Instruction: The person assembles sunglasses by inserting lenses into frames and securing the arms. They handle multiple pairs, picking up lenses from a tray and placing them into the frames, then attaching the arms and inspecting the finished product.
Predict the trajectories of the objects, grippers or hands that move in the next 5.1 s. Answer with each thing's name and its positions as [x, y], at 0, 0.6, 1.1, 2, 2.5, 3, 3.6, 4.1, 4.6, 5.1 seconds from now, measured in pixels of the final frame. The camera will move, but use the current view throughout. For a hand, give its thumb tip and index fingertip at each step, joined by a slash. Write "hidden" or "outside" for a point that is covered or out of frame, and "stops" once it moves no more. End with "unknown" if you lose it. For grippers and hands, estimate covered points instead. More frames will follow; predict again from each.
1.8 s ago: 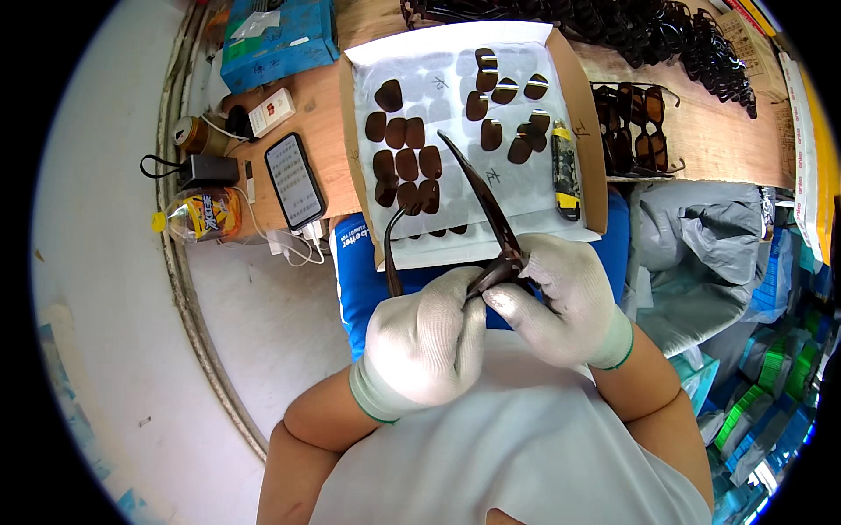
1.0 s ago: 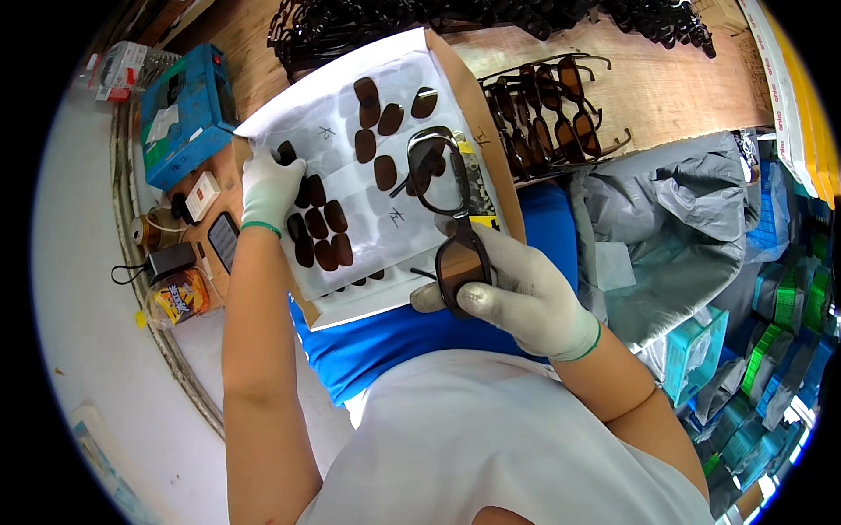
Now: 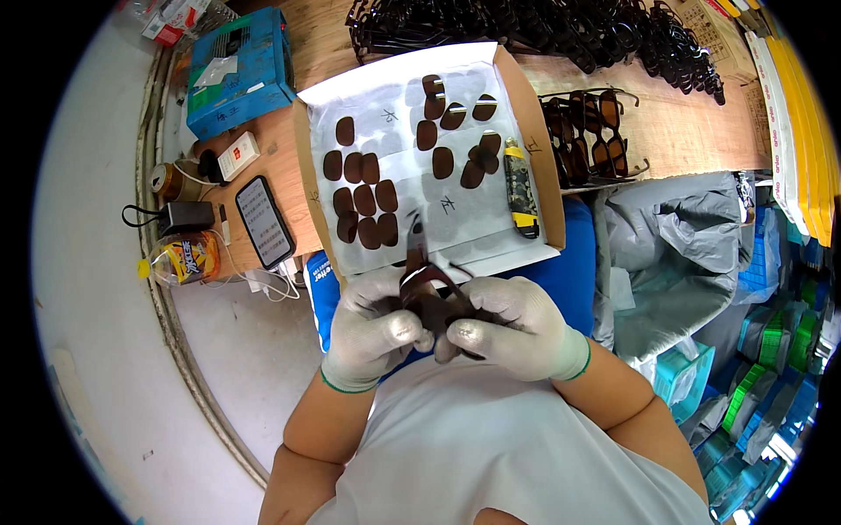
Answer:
dark brown sunglasses frame: [447, 308] [451, 299] [473, 296] [482, 312] [452, 327] [452, 325] [472, 305] [482, 301] [462, 314] [454, 298]
brown tinted lens: [428, 308] [442, 294] [446, 301] [442, 324] [429, 329] [432, 326] [445, 309] [457, 307] [449, 314] [434, 289]
left hand: [411, 323]/[430, 294] [429, 304]/[441, 294] [438, 303]/[443, 300] [445, 343]/[441, 327] [419, 348]/[423, 330] [426, 343]/[425, 319] [431, 325]/[427, 319] [441, 326]/[459, 317] [431, 325]/[450, 326] [416, 313]/[418, 303]
right hand: [458, 331]/[446, 332] [466, 319]/[450, 319] [476, 315]/[462, 325] [471, 342]/[472, 339] [461, 348]/[452, 352] [462, 340]/[453, 348] [466, 324]/[464, 335] [467, 320]/[465, 323] [462, 337]/[454, 344] [455, 321]/[454, 315]

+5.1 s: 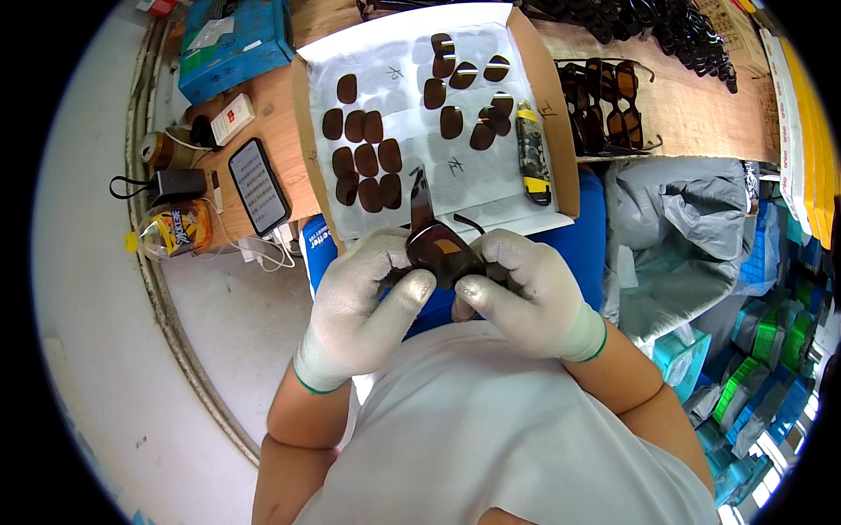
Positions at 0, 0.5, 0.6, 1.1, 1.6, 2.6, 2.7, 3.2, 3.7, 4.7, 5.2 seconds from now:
dark brown sunglasses frame: [460, 266] [474, 262] [473, 263] [471, 277] [463, 304] [635, 105] stops
dark brown sunglasses frame: hidden hidden hidden hidden hidden [307, 20] [291, 13] [356, 231] [447, 267] [437, 294] [437, 296]
brown tinted lens: [444, 253] [455, 251] [452, 251] [443, 257] [436, 299] [630, 84] stops
brown tinted lens: [451, 122] [451, 122] [451, 122] [451, 122] [451, 122] [451, 122] [451, 122] [457, 124] [468, 268] [454, 279] [448, 284]
left hand: [424, 279]/[426, 269] [438, 276]/[435, 263] [441, 272]/[437, 259] [422, 275]/[423, 272] [439, 310]/[449, 262] [313, 0]/[312, 10] outside [375, 234]/[388, 219] [445, 279]/[453, 259] [433, 309]/[436, 295] [428, 310]/[432, 291]
right hand: [468, 290]/[465, 283] [465, 283]/[484, 283] [463, 281]/[482, 280] [473, 306]/[447, 256] [483, 319]/[448, 295] [649, 100]/[655, 87] [605, 97]/[607, 75] [460, 132]/[469, 114] [489, 277]/[491, 250] [478, 283]/[482, 295] [465, 289]/[473, 287]

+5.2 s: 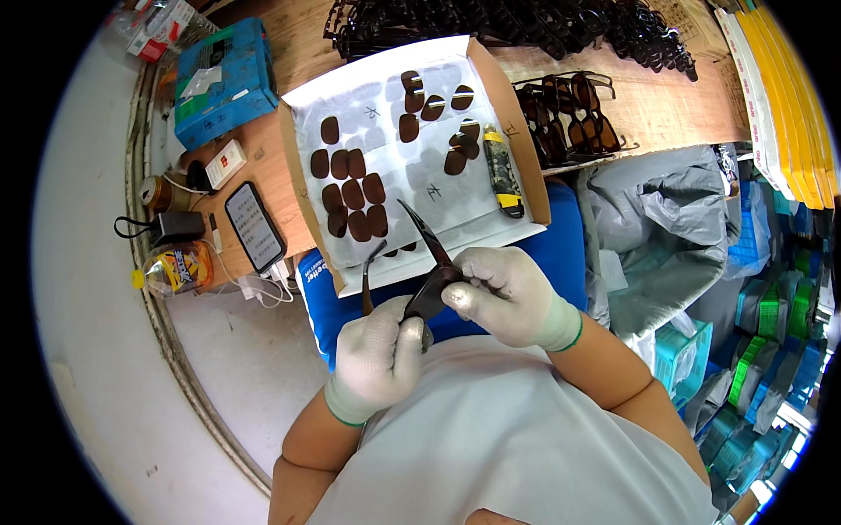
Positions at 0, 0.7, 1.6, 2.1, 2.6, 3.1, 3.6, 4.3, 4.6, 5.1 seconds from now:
dark brown sunglasses frame: [423, 307] [414, 308] [413, 310] [411, 306] [408, 284] [443, 260] [482, 193] [452, 265] [452, 280] [471, 256]
brown tinted lens: [431, 294] [422, 294] [422, 297] [421, 289] [420, 269] [464, 243] [510, 225] [471, 288] [457, 313] [475, 306]
brown tinted lens: [330, 130] [330, 130] [330, 130] [330, 130] [330, 130] [330, 130] [320, 128] [431, 256] [394, 261] [368, 246]
left hand: [416, 320]/[419, 303] [406, 321]/[412, 306] [403, 318]/[408, 322] [412, 322]/[404, 315] [414, 298]/[410, 271] [442, 288]/[442, 250] [323, 133]/[306, 130] [428, 281]/[423, 275] [390, 273]/[415, 265] [360, 261]/[371, 243]
right hand: [446, 297]/[455, 297] [436, 302]/[429, 295] [436, 313]/[436, 311] [438, 304]/[451, 307] [435, 287]/[438, 283] [464, 249]/[470, 223] [527, 231]/[499, 230] [464, 297]/[441, 257] [456, 309]/[415, 261] [476, 307]/[435, 191]

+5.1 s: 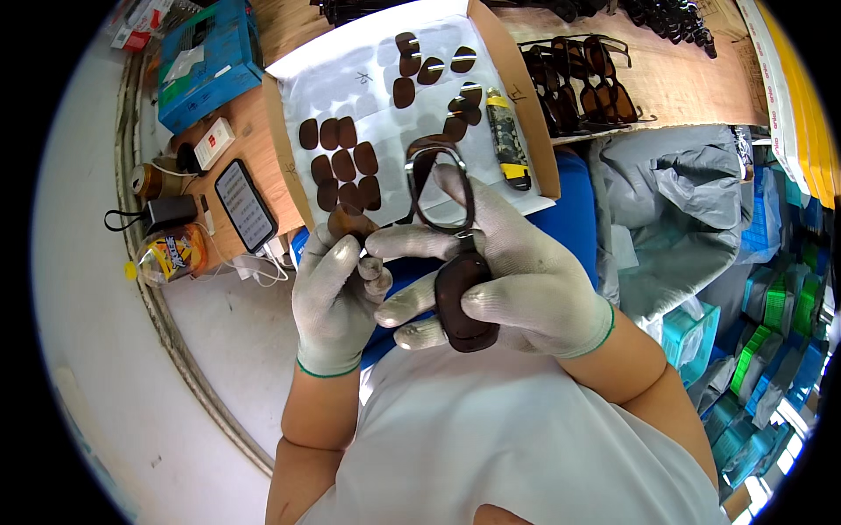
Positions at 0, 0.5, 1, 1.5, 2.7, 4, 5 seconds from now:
dark brown sunglasses frame: [464, 240] [446, 249] [447, 249] [456, 238] [408, 304] [420, 306] [423, 273]
brown tinted lens: [467, 302] [456, 310] [460, 308] [472, 293] [447, 316] hidden hidden
brown tinted lens: [351, 227] [353, 235] [368, 244] [338, 247] [380, 297] [403, 302] [411, 267]
left hand: [344, 243]/[357, 222] [346, 250]/[358, 236] [361, 259]/[360, 237] [326, 256]/[329, 233] [351, 316]/[358, 277] [392, 316]/[398, 301] [399, 275]/[398, 278]
right hand: [468, 304]/[423, 163] [465, 308]/[407, 191] [461, 297]/[398, 199] [474, 280]/[418, 191] [422, 328]/[415, 329] [442, 313]/[445, 317] [442, 285]/[440, 298]

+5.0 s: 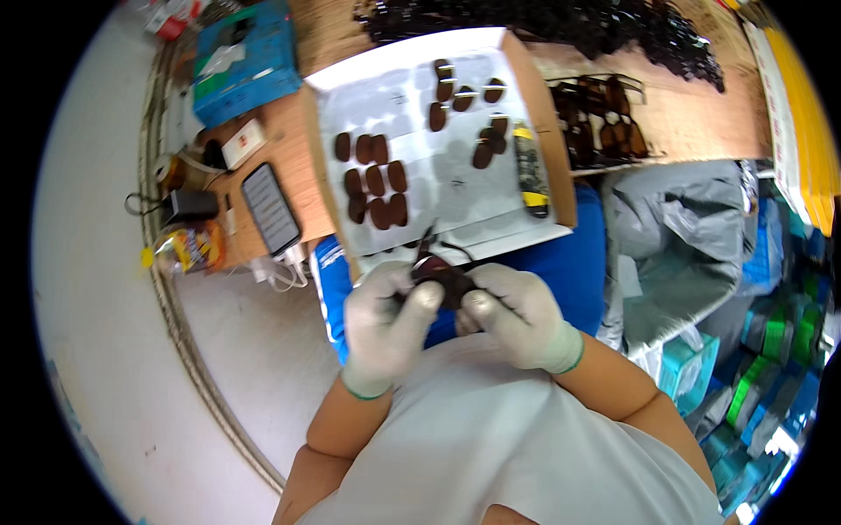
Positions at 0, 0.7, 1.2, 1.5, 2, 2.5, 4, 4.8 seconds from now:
dark brown sunglasses frame: [453, 286] [465, 286] [457, 292] [457, 317] [451, 310] [449, 295] [457, 282] [449, 272]
brown tinted lens: hidden hidden hidden hidden hidden hidden [484, 299] [483, 277]
brown tinted lens: [444, 280] [461, 286] [453, 292] [451, 317] [443, 310] [418, 280] [433, 272] [397, 281]
left hand: [432, 287]/[430, 289] [452, 296]/[474, 293] [452, 307]/[453, 299] [446, 327]/[455, 318] [439, 315]/[449, 314] [396, 277]/[423, 284] [427, 295]/[429, 288] [389, 300]/[399, 272]
right hand: [470, 298]/[466, 311] [473, 299]/[477, 301] [467, 306]/[465, 302] [472, 335]/[454, 320] [463, 333]/[449, 323] [457, 320]/[440, 299] [453, 306]/[456, 302] [475, 300]/[468, 246]

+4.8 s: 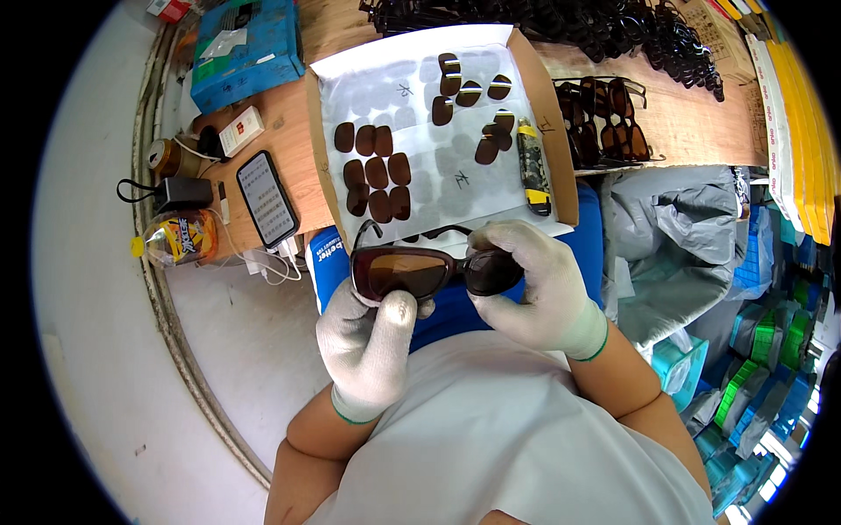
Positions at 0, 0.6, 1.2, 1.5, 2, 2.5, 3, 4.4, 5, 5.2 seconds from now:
dark brown sunglasses frame: [459, 266] [465, 268] [459, 286] [462, 285] [456, 287] [467, 281] [450, 257] [449, 278] [442, 285] [442, 286]
brown tinted lens: [493, 272] [492, 272] hidden hidden hidden [497, 270] [501, 273] [506, 299] [491, 326] [488, 328]
brown tinted lens: [405, 274] [412, 286] [427, 300] [425, 298] [422, 306] [419, 311] [400, 263] [409, 277] [418, 274] [420, 276]
left hand: [399, 294]/[407, 265] [430, 321]/[421, 283] [436, 327]/[436, 298] [438, 323]/[439, 303] [434, 328]/[437, 297] [436, 348]/[398, 258] [378, 282]/[410, 258] [377, 288]/[423, 272] [415, 287]/[405, 254] [415, 286]/[410, 259]
right hand: [482, 295]/[476, 240] [484, 299]/[468, 250] [482, 282]/[471, 281] [480, 286]/[471, 279] [474, 302]/[462, 296] [476, 305]/[504, 260] [483, 312]/[500, 249] [464, 324]/[505, 271] [476, 329]/[490, 291] [475, 329]/[489, 291]

